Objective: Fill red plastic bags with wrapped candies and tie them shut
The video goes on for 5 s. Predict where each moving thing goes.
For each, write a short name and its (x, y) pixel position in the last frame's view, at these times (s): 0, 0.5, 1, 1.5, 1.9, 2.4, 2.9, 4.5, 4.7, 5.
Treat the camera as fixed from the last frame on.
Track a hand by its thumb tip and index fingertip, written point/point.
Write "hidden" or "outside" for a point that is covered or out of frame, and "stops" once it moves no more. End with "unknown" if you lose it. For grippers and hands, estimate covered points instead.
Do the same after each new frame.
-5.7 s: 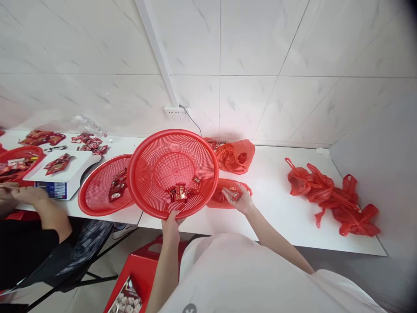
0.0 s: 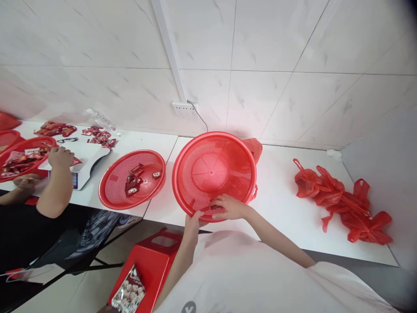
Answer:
red plastic mesh basket: (214, 176) (231, 177) (226, 178) (167, 169) (176, 168) (179, 170) (202, 167) (116, 172) stops
red plastic mesh basket: (132, 179) (132, 179) (132, 179) (132, 179) (132, 179) (132, 179) (132, 179) (163, 168) (169, 170) (171, 170)
few red wrapped candies: (215, 204) (223, 201) (229, 194) (243, 183) (240, 184) (237, 187) hidden hidden hidden hidden
left hand: (204, 211)/(201, 201) (214, 211)/(214, 203) (209, 210)/(208, 204) (170, 206)/(165, 198) (175, 204)/(172, 197) (176, 205)/(175, 199) (162, 196)/(168, 196) (153, 208)/(150, 206) (161, 202)/(159, 200) (164, 197)/(162, 195)
right hand: (212, 218)/(208, 208) (218, 208)/(216, 203) (224, 199)/(224, 195) (237, 186)/(239, 183) (237, 179)/(236, 180) (247, 175)/(243, 169) (226, 187)/(226, 181) unknown

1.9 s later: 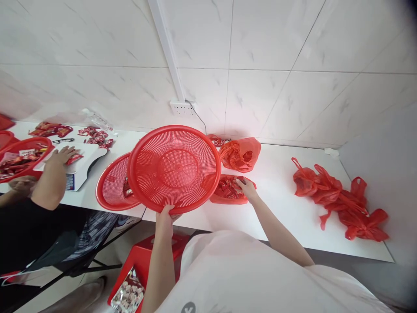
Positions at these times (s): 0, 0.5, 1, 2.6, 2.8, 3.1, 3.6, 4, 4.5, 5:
red plastic mesh basket: (174, 169) (177, 170) (201, 167) (114, 173) stops
red plastic mesh basket: (121, 183) (121, 183) (121, 183) (161, 169) (167, 171) (169, 171) (174, 160) stops
red plastic bag of candies: (231, 190) (231, 190) (231, 190) (231, 190) (231, 190) (231, 190) (231, 190) (231, 189) (243, 184) (238, 205)
left hand: (174, 205)/(171, 198) (174, 205)/(173, 200) (160, 197)/(166, 197) (151, 209)/(149, 206) (159, 203)/(158, 201) (163, 198)/(161, 195) (174, 184)/(179, 185) (208, 183)/(206, 182) (215, 173)/(212, 176) (239, 181)/(238, 190)
right hand: (236, 179)/(235, 180) (246, 175)/(242, 169) (224, 187)/(225, 180) unknown

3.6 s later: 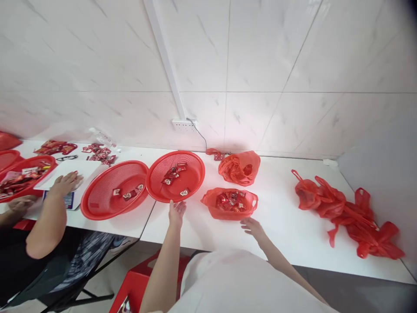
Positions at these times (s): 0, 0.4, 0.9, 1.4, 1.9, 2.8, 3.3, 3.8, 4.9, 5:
red plastic bag of candies: (229, 203) (234, 204) (247, 201) (242, 224) (240, 222) (236, 210) (237, 228) (240, 218) (249, 219) (267, 219)
left hand: (176, 200)/(181, 201) (210, 198)/(208, 197) (217, 189)/(215, 192) (241, 197)/(241, 206) (238, 199)/(238, 215) (237, 208)/(234, 215) (229, 214)/(238, 215) (219, 202)/(221, 216) (218, 214)/(218, 223) (213, 216)/(213, 225)
right hand: (244, 219)/(242, 221) (255, 201)/(252, 202) (269, 183)/(263, 182) (243, 199)/(234, 192) (244, 204)/(236, 196) (241, 198)/(240, 199) (235, 202)/(231, 198) (260, 189)/(252, 189) (259, 218)/(253, 215) (282, 217)/(274, 214)

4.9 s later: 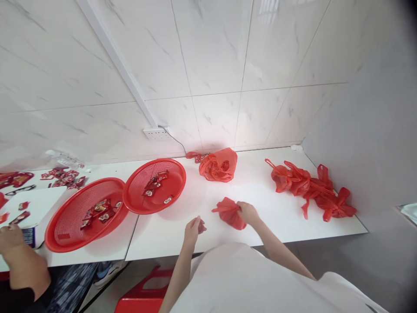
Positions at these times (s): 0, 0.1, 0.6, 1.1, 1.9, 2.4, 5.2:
red plastic bag of candies: (231, 213) (248, 209) (290, 197) stops
red plastic bag: hidden hidden hidden (208, 164) (198, 186) (199, 209) (205, 218)
left hand: (201, 215)/(203, 224) (197, 218)/(199, 227) (197, 220)/(200, 228) (193, 219)/(196, 225) (204, 200)/(207, 197) (177, 204)/(190, 198) (198, 231)/(198, 210)
right hand: (241, 210)/(236, 209) (261, 205)/(254, 203) (226, 187)/(223, 187) (214, 178)/(213, 178) (223, 200)/(222, 196) (243, 186)/(237, 187) unknown

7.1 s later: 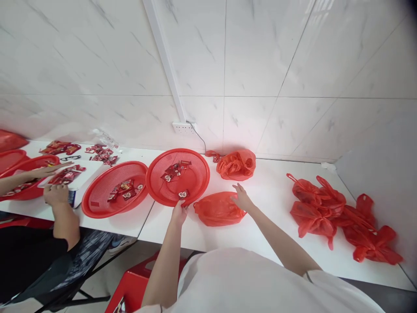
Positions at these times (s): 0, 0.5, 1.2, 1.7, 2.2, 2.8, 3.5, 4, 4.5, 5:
red plastic mesh basket: (178, 177) (190, 174) (221, 183) (189, 182) (166, 188) (170, 187) (170, 189) (175, 186) (176, 188) (208, 185)
handful of red wrapped candies: hidden (207, 189) (224, 197) (233, 204) (227, 208) (230, 211) (225, 209) (221, 209) (217, 210) (217, 210)
left hand: (186, 200)/(185, 194) (196, 213)/(193, 204) (213, 223)/(211, 216) (191, 219)/(188, 211) (176, 222)/(170, 213) (178, 221)/(174, 214) (178, 223)/(176, 217) (181, 221)/(180, 216) (181, 223)/(181, 219) (202, 225)/(200, 213)
right hand: (232, 196)/(232, 185) (231, 197)/(226, 192) (221, 203)/(220, 197) (229, 201)/(227, 207) (226, 208)/(227, 213) (230, 211)/(231, 214) (227, 203)/(228, 203) (229, 205)/(230, 201) unknown

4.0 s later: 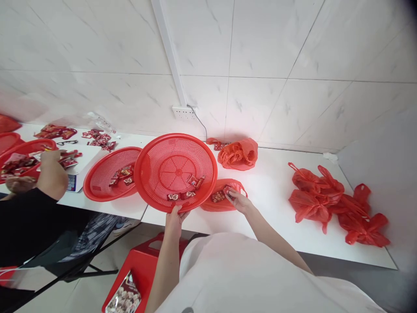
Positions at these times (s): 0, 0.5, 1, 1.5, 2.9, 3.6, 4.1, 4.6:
red plastic mesh basket: (175, 172) (177, 174) (209, 172) (226, 174) (212, 180) (215, 179) (197, 175) (163, 177)
red wrapped candies: (175, 197) (175, 197) (175, 197) (204, 190) (212, 196) (219, 198) (228, 185) (221, 188)
left hand: (182, 206)/(181, 201) (182, 207)/(182, 204) (203, 209)/(200, 199) (213, 211)/(210, 199) (206, 215)/(204, 207) (206, 213)/(204, 207) (192, 208)/(191, 204) (170, 212)/(168, 210)

